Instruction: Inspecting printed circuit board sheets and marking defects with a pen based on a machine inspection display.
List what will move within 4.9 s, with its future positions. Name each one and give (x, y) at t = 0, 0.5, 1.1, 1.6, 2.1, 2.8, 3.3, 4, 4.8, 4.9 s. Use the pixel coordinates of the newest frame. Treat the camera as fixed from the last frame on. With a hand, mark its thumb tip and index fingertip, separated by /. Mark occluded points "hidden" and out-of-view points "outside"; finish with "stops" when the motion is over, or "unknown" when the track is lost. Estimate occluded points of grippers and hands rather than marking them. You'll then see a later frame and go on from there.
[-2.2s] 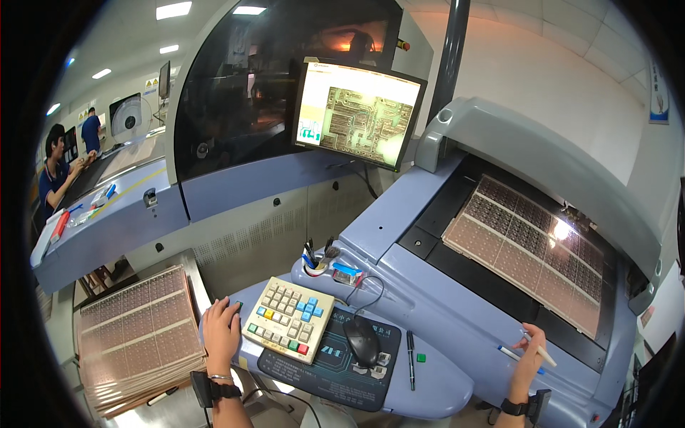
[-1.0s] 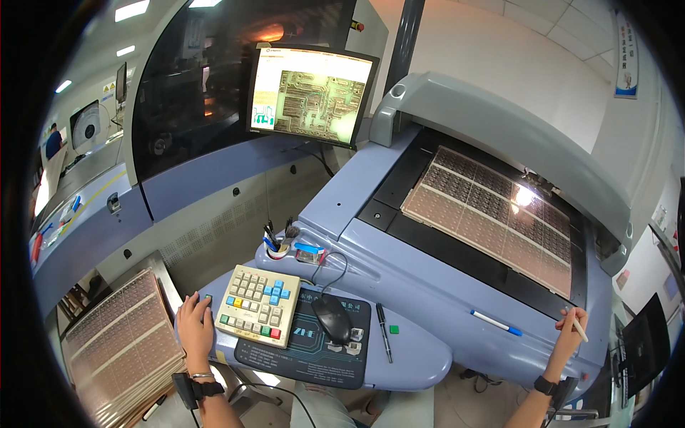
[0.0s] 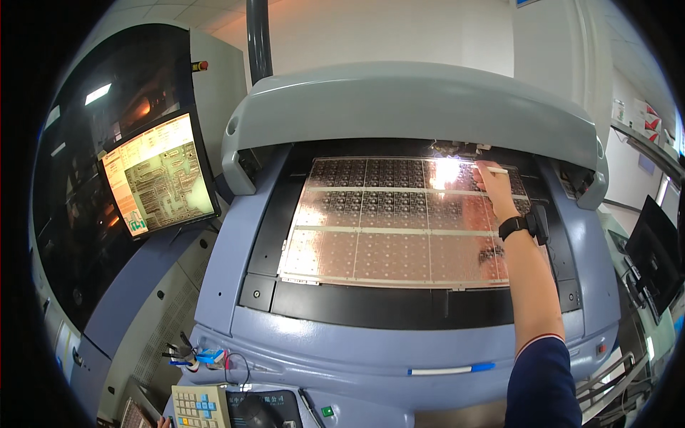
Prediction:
white pen-shaped craft knife: (495, 170) (494, 164) (483, 160) (487, 164) (468, 288) (463, 358) (468, 353) outside (549, 353) (558, 295)
white marker pen with blue end: (452, 370) (452, 370) (452, 370) (452, 370) (452, 370) (453, 363) (452, 358) outside (534, 338) (555, 282)
blue marker cap: (483, 367) (483, 367) (483, 367) (483, 367) (483, 367) hidden hidden outside outside outside
left hand: (172, 427)/(167, 419) outside/(165, 420) outside/(164, 422) outside/(172, 424) outside/(161, 421) outside outside outside outside outside
right hand: (480, 164)/(476, 163) (476, 155)/(474, 159) (470, 158)/(469, 155) (475, 159)/(475, 160) (449, 296)/(438, 292) (469, 363)/(466, 361) (461, 365)/(454, 358) outside (541, 334)/(518, 346) (553, 271)/(538, 280)

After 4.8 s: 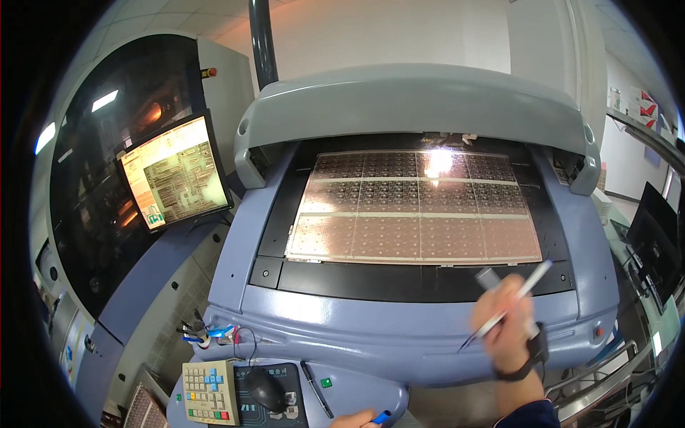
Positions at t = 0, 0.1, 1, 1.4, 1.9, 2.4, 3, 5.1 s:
white pen-shaped craft knife: (527, 318) (536, 266) (483, 161) (484, 159) (482, 161) (473, 164) (472, 165) (485, 161)
white marker pen with blue end: (510, 303) (534, 255) (482, 156) (480, 154) (476, 155) (470, 156) (469, 158) (477, 154)
left hand: (379, 424)/outside (374, 415)/outside (365, 412)/(365, 406) (373, 410)/(374, 404) (374, 411)/(375, 405) (372, 418)/(372, 412) (367, 417)/(366, 410) (375, 414)/(376, 407)
right hand: (516, 298)/(496, 311) (529, 242)/(517, 252) (471, 155)/(470, 155) (470, 152)/(469, 153) (467, 154)/(464, 154) (458, 158)/(456, 156) (457, 157)/(456, 156) (473, 153)/(472, 154)

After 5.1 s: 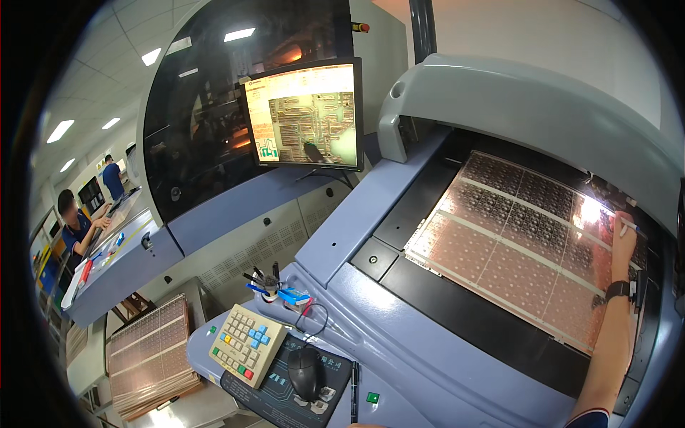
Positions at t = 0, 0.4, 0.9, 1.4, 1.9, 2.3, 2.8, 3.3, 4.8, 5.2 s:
white pen-shaped craft knife: (623, 229) (623, 229) (623, 229) (624, 230) (624, 229) (633, 240) (554, 395) outside (410, 414) (408, 415)
white marker pen with blue end: (618, 217) (618, 217) (619, 219) (620, 219) (620, 217) (627, 231) (534, 384) outside (380, 409) (380, 409)
blue marker cap: hidden hidden hidden hidden hidden hidden (389, 425) (349, 418) (373, 381) (373, 381)
left hand: outside outside outside outside outside outside outside/(374, 424) (322, 427)/(330, 419) (216, 340)/(215, 334) (217, 338)/(217, 331)
right hand: (616, 215)/(615, 215) (616, 214)/(615, 214) (617, 214)/(615, 214) (617, 215)/(616, 215) (618, 214)/(615, 214) (628, 227)/(626, 223) (543, 386)/(537, 375) outside (402, 414)/(392, 409) (401, 418)/(391, 407)

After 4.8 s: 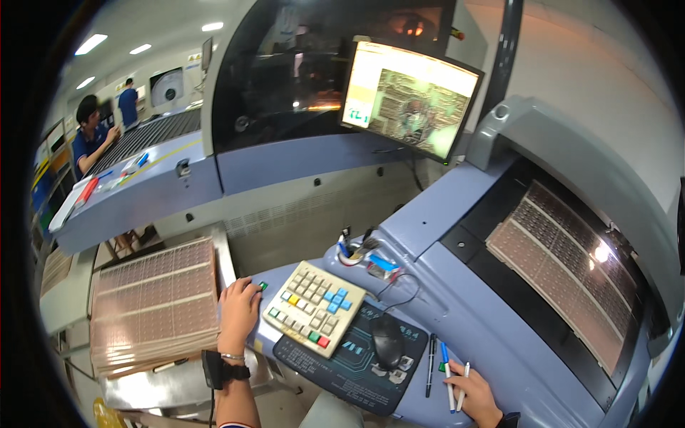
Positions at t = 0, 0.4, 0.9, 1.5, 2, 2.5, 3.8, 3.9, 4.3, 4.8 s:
white pen-shaped craft knife: (463, 385) (465, 385) (465, 384) (466, 383) (465, 384) (465, 384) (478, 381) (484, 380) (555, 292) (539, 287)
right hand: (454, 386)/(449, 381) (456, 389)/(452, 377) (456, 388)/(452, 377) (457, 386)/(452, 375) (455, 388)/(452, 376) (458, 386)/(452, 376) (469, 380)/(467, 370) (474, 377)/(473, 367) (543, 294)/(554, 278) (542, 284)/(545, 269)

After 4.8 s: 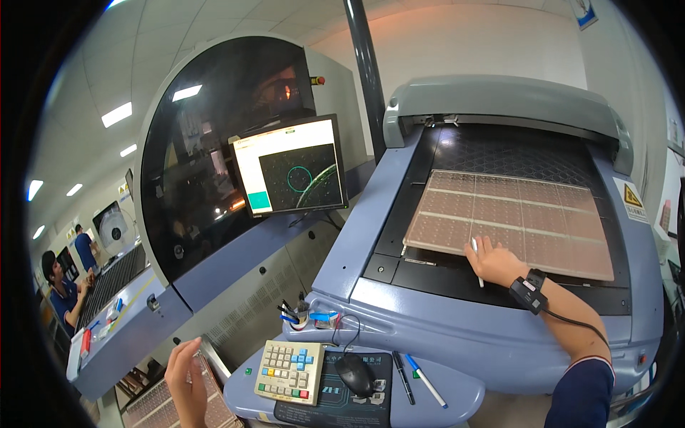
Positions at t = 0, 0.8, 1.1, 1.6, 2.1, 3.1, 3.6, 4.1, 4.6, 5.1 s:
white pen-shaped craft knife: (477, 262) hidden hidden hidden (600, 267) (488, 329) (454, 346) (447, 355) stops
copper circuit board sheet: (508, 221) (607, 118) (564, 178) (521, 208) (511, 223) (430, 253) stops
left hand: (192, 362)/(194, 343) (452, 298)/(475, 280) (518, 265)/(529, 230) (475, 251)/(471, 235) (465, 270)/(464, 251) (252, 380)/(249, 373) stops
right hand: (478, 257)/(474, 244) (671, 165)/(676, 161) (614, 228)/(618, 225) (622, 241)/(623, 235) (591, 267)/(592, 256) (481, 326)/(473, 311) (446, 344)/(435, 334) (442, 352)/(429, 346) stops

